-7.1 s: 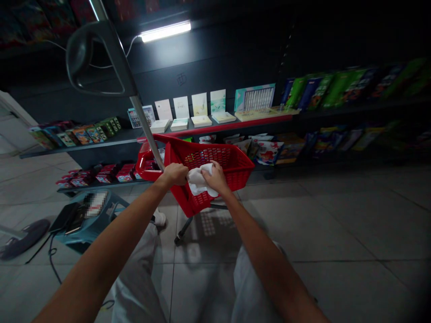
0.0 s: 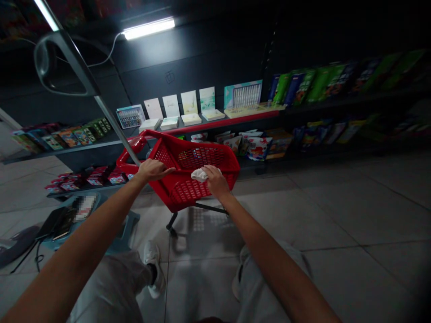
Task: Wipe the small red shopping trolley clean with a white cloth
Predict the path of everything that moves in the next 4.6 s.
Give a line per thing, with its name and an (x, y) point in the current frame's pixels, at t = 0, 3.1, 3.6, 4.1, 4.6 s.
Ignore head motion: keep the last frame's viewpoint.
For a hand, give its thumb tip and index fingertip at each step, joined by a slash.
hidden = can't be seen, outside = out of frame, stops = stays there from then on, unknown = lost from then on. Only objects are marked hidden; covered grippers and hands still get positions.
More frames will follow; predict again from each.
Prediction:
small red shopping trolley: (187, 170) (170, 179) (174, 179) stops
white cloth: (199, 175) (192, 192) (163, 211) (174, 210) (192, 190)
right hand: (209, 178)/(201, 168) (199, 192)/(195, 191) (168, 218)/(163, 207) (184, 211)/(171, 206) (202, 189)/(189, 185)

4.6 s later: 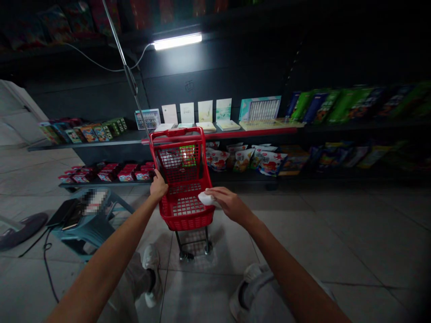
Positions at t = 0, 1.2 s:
small red shopping trolley: (185, 186) (182, 204)
white cloth: (206, 198) (196, 175)
left hand: (167, 183)/(155, 169) (157, 193)/(152, 181)
right hand: (216, 199)/(204, 193) (201, 178)/(197, 170)

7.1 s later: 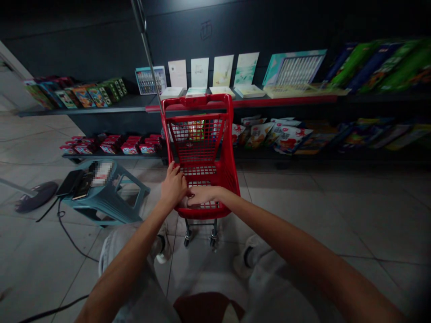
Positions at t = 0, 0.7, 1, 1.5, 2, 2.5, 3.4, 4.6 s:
small red shopping trolley: (201, 166) (199, 165) (200, 166) (203, 170) (203, 172) (211, 170) (217, 165) (224, 161)
white cloth: (187, 199) (190, 205) (203, 211) (215, 220) (222, 195) (215, 193) (248, 145) (200, 184)
left hand: (183, 177)/(186, 178) (179, 181)/(186, 177) (179, 184)/(188, 183) (185, 191)/(190, 191) (180, 193)/(185, 193) (169, 174)/(175, 170) (205, 202)/(194, 205) (198, 194)/(191, 194)
right hand: (189, 204)/(185, 203) (202, 205)/(191, 204) (213, 207)/(208, 213) (231, 217)/(226, 222) (239, 202)/(229, 201) (221, 201)/(215, 193) (262, 147)/(253, 139) (202, 180)/(202, 183)

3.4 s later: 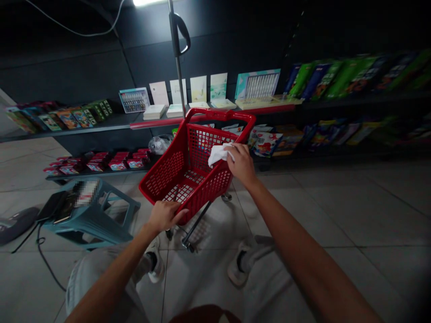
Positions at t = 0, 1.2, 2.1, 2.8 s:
small red shopping trolley: (194, 175) (201, 170) (194, 170) (193, 165)
white cloth: (219, 154) (181, 194) (232, 143) (214, 170)
left hand: (185, 210)/(177, 215) (180, 203)/(174, 204) (171, 201)/(171, 202) (180, 189)/(180, 193)
right hand: (230, 155)/(223, 149) (182, 190)/(184, 192) (241, 144)/(240, 137) (211, 173)/(216, 167)

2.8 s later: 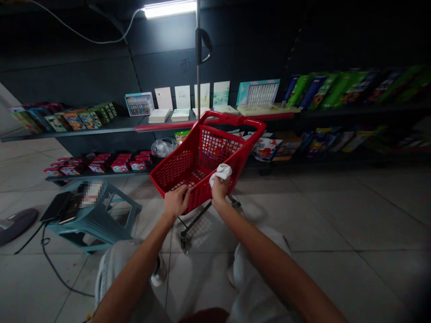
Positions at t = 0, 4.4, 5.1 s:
white cloth: (221, 173) hidden (217, 188)
left hand: (190, 190)/(188, 195) (184, 191)/(181, 197) (182, 190)/(179, 195)

